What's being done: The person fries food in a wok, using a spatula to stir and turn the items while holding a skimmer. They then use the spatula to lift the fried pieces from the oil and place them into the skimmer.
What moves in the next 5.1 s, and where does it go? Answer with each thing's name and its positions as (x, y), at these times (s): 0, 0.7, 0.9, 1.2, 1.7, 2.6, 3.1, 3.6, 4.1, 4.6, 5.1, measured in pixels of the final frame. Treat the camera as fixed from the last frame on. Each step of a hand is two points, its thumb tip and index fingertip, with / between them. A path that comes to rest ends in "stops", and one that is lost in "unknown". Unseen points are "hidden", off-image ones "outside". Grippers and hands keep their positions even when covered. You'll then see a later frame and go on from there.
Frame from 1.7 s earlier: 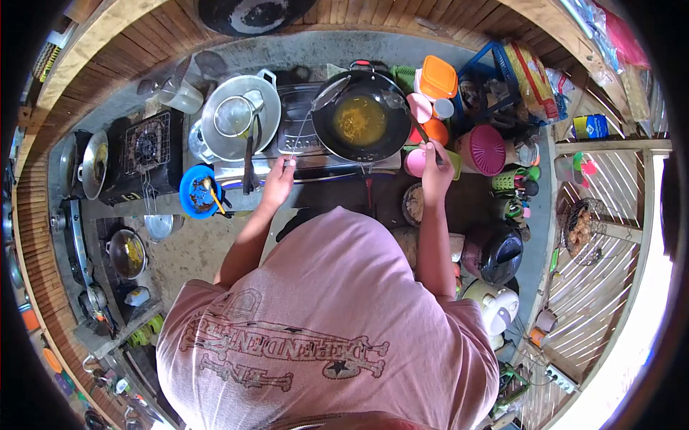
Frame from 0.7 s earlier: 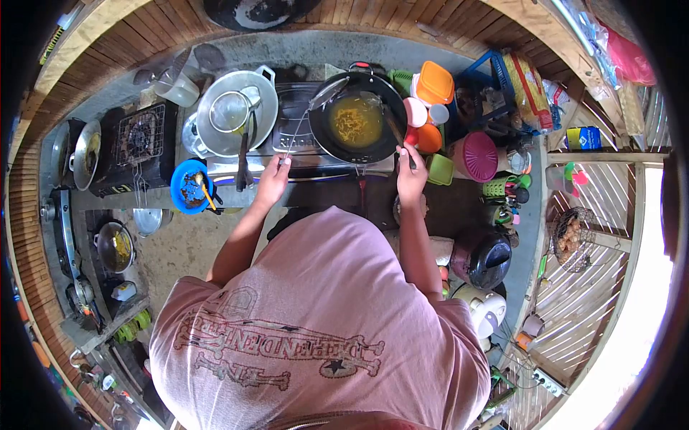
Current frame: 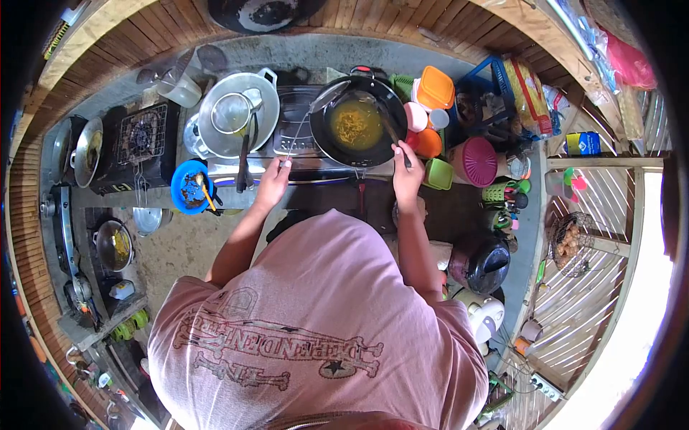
metal spatula with dark handle: (388, 126) (385, 126) (389, 126) (393, 125) (399, 130) (403, 135) (399, 140) (376, 152) (391, 166) (408, 147) (413, 134)
right hand: (398, 147)/(400, 140) (394, 148)/(396, 142) (399, 146)/(400, 140) (402, 145)/(403, 139) (407, 151)/(409, 146) (411, 158)/(412, 153) (409, 163)/(410, 156) (391, 176)/(391, 170) (404, 189)/(405, 182) (423, 166)/(422, 160) (432, 153)/(427, 149)

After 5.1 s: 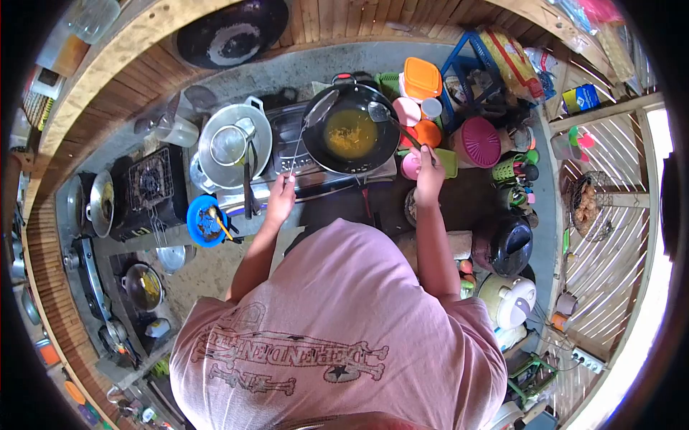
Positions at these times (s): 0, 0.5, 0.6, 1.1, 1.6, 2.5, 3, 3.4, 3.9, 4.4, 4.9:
metal spatula with dark handle: (403, 130) (377, 140) (387, 140) (404, 137) (393, 136) (401, 133) (379, 128) (397, 129) (385, 142) (400, 132) (386, 126)
right hand: (425, 144)/(420, 142) (410, 149)/(402, 149) (418, 150)/(411, 150) (426, 148)/(417, 148) (422, 148)/(413, 148) (427, 146)/(421, 145) (409, 136)/(401, 136) (420, 142)/(415, 140) (420, 150)/(415, 151) (429, 146)/(419, 144) (414, 132)/(405, 133)

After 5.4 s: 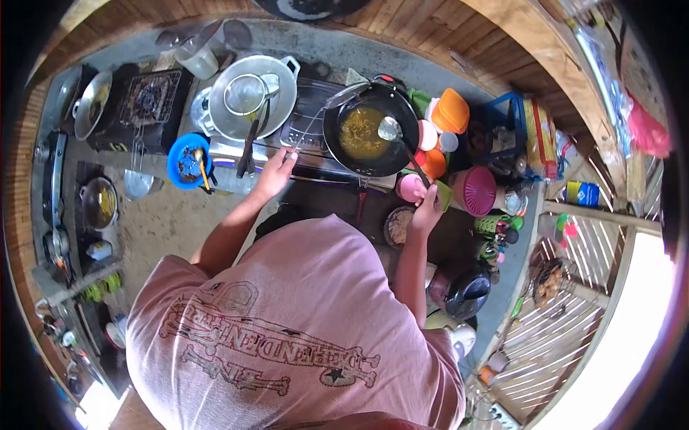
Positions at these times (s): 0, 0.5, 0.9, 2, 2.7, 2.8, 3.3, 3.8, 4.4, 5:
metal spatula with dark handle: (410, 157) (417, 156) (407, 140) (412, 172) (391, 165) (390, 162) (402, 169) (380, 168) (383, 169) (397, 165)
right hand: (434, 183)/(428, 176) (436, 183)/(433, 176) (429, 163)/(423, 159) (429, 200)/(430, 192) (399, 191)/(402, 185) (397, 189)/(400, 182) (411, 192)/(415, 185) (392, 190)/(396, 182) (395, 189)/(399, 182) (404, 187)/(408, 179)

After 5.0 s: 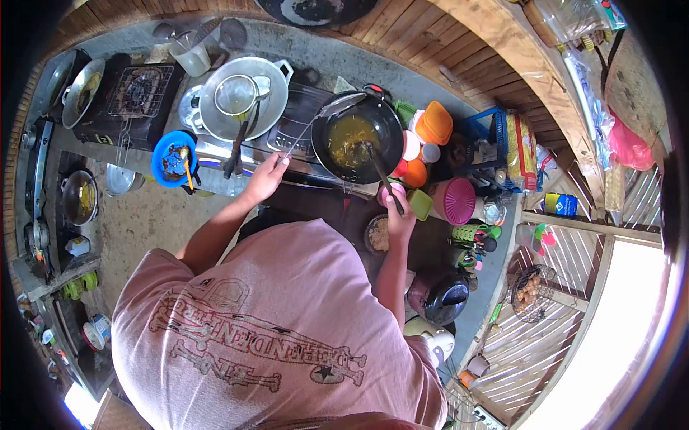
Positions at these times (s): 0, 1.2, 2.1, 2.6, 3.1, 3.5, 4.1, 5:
metal spatula with dark handle: (382, 173) (400, 176) (390, 173) (404, 165) (388, 179) (391, 169) (405, 168) (389, 165)
wire mesh skimmer: (322, 114) (323, 114) (326, 112) (327, 115) (334, 122) (333, 120) (324, 117) (324, 115)
right hand: (389, 195)/(392, 187) (419, 199)/(416, 197) (403, 192)/(399, 189) (411, 182)/(409, 179) (408, 189)/(402, 186) (402, 191)/(401, 185) (407, 186)/(412, 182) (401, 181)/(396, 180)

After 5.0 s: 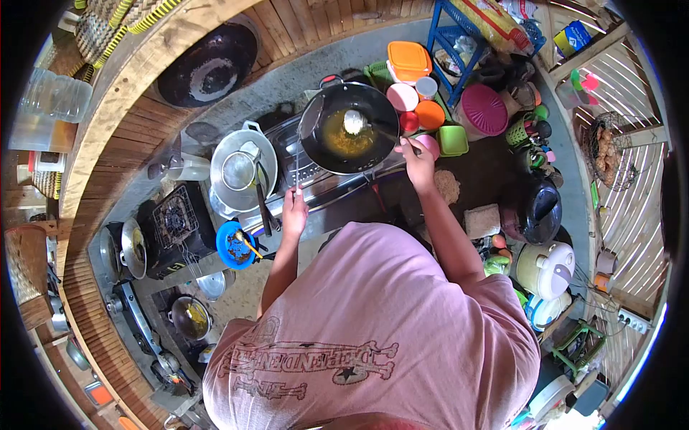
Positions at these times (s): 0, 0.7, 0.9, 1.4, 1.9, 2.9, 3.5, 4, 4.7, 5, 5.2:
metal spatula with dark handle: (382, 132) (367, 132) (370, 144) (391, 158) (371, 147) (394, 129) (407, 129) (403, 133) stops
wire mesh skimmer: (301, 137) (306, 136) (303, 136) (305, 139) (303, 138) (315, 141) (315, 135) (319, 141) (308, 136) (314, 138) (321, 141)
left hand: (296, 186)/(303, 186) (302, 184)/(305, 182) (300, 185)/(305, 185) (302, 188)/(304, 185) (301, 187)/(301, 187) (310, 183)/(307, 184) (311, 179)/(312, 180) (313, 184)/(313, 180) (303, 180)/(307, 180) (307, 181)/(308, 180) (312, 182)/(313, 180)
right hand: (403, 138)/(400, 139) (383, 153)/(381, 146) (388, 168)/(385, 162) (416, 174)/(412, 164) (389, 163)/(386, 153) (413, 137)/(413, 134) (423, 144)/(423, 139) (420, 150)/(421, 144) stops

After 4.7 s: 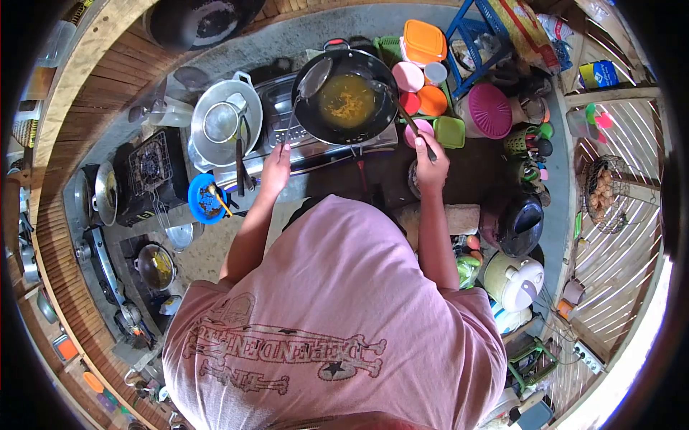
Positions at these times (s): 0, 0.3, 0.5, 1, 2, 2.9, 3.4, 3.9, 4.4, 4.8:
metal spatula with dark handle: (404, 114) (403, 116) (404, 117) (403, 118) (403, 120) (406, 123) (403, 124) (394, 131) (372, 117) (381, 121)
wire mesh skimmer: (300, 97) (306, 100) (313, 105) (312, 99) (322, 104) (310, 89) (324, 103) (303, 98) stops
left hand: (287, 142)/(290, 143) (291, 144)/(292, 143) (296, 147)/(297, 144) (296, 146)/(301, 146) (299, 148)/(298, 146) (293, 131)/(292, 127) (302, 149)/(301, 146) (288, 147)/(289, 144) stops
right hand: (418, 137)/(421, 130) (416, 139)/(418, 132) (417, 139)/(419, 133) (417, 140)/(420, 134) (416, 142)/(418, 137) (419, 146)/(421, 139) (417, 147)/(419, 140) (412, 150)/(413, 141) (382, 135)/(383, 126) (397, 142)/(398, 133)

